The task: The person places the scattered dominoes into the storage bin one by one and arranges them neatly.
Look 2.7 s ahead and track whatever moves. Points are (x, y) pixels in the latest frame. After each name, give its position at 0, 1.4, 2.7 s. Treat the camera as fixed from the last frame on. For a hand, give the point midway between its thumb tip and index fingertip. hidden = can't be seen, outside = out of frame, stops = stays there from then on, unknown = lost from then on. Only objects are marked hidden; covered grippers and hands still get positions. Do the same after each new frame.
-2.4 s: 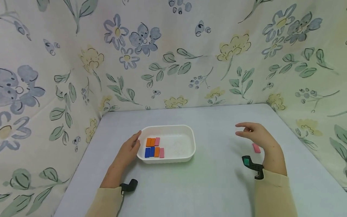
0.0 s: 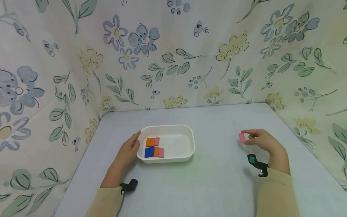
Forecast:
pink domino: (242, 137) (191, 133) (162, 140)
right hand: (243, 138) (191, 133) (162, 140)

